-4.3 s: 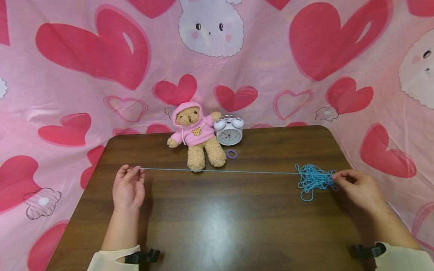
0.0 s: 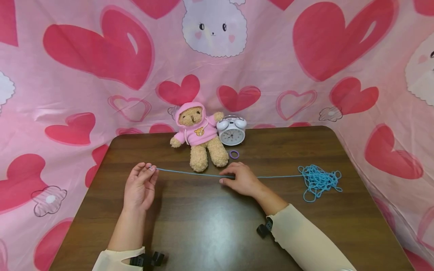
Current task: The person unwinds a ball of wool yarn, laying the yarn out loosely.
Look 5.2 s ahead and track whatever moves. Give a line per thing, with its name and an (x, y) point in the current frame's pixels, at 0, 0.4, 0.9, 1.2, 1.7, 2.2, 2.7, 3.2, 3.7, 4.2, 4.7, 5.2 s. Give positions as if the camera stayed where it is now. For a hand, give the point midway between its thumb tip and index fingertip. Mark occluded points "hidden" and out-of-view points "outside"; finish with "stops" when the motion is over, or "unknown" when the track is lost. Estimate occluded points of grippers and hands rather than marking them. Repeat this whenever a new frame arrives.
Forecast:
left hand: (146, 166) (146, 167) (157, 167) (170, 171) (193, 178) (214, 179) (233, 177) (253, 168) (272, 175) (272, 179) (265, 178) (258, 176)
right hand: (220, 179) (223, 176) (238, 175) (251, 173) (284, 171) (323, 168) (361, 166) (378, 174) (367, 174) (352, 176) (355, 178) (337, 176)

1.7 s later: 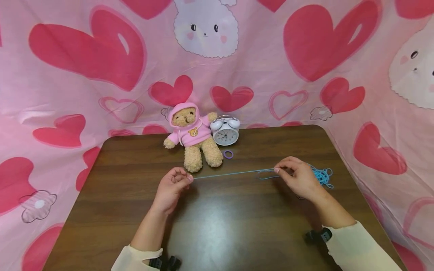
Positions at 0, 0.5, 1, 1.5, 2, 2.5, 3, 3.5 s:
blue wool yarn: (317, 177) (307, 177) stops
left hand: (188, 178) (208, 179) (227, 176) (247, 167) (265, 174) (266, 178) (259, 176) (252, 175)
right hand: (277, 170) (314, 166) (351, 163) (367, 170) (356, 170) (343, 173) (345, 175) (328, 173)

